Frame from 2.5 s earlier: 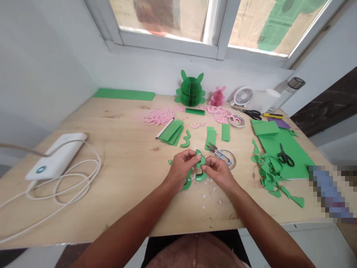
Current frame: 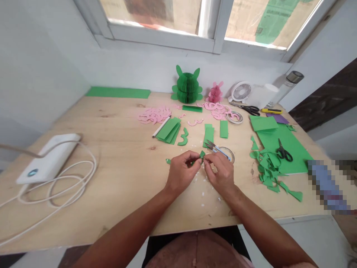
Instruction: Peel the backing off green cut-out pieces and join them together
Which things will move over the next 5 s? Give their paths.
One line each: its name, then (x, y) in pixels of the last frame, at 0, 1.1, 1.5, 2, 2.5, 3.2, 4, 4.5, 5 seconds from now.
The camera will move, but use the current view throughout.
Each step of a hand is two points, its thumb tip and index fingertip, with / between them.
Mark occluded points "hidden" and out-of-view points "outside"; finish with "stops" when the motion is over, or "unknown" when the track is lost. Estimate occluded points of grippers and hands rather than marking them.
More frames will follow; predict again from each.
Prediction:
green wavy paper cut-out: (201, 159) (199, 168) (195, 162) (194, 161) (194, 161) (204, 159) (202, 155) stops
left hand: (201, 161)/(202, 160) (204, 162)/(202, 163) (199, 154)/(197, 156) (198, 153)/(194, 153) (198, 153)/(194, 152) (203, 159)/(203, 157) (202, 158)/(200, 160) stops
right hand: (207, 162)/(203, 161) (208, 161)/(207, 163) (210, 160)/(205, 159) (208, 163)/(203, 164) (205, 162)/(201, 162) (207, 157)/(211, 161) (204, 160)/(206, 162) (205, 162)/(206, 166) (205, 161)/(206, 166)

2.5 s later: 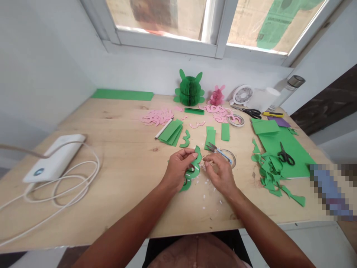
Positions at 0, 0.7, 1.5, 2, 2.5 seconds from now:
green wavy paper cut-out: (196, 163) (206, 161) (204, 157) stops
left hand: (200, 155)/(196, 154) (205, 161)/(205, 160) (204, 160)/(202, 162) stops
right hand: (207, 164)/(203, 164) (209, 159)/(212, 163) (206, 163)/(208, 164) (207, 164)/(208, 168) (206, 163)/(208, 168)

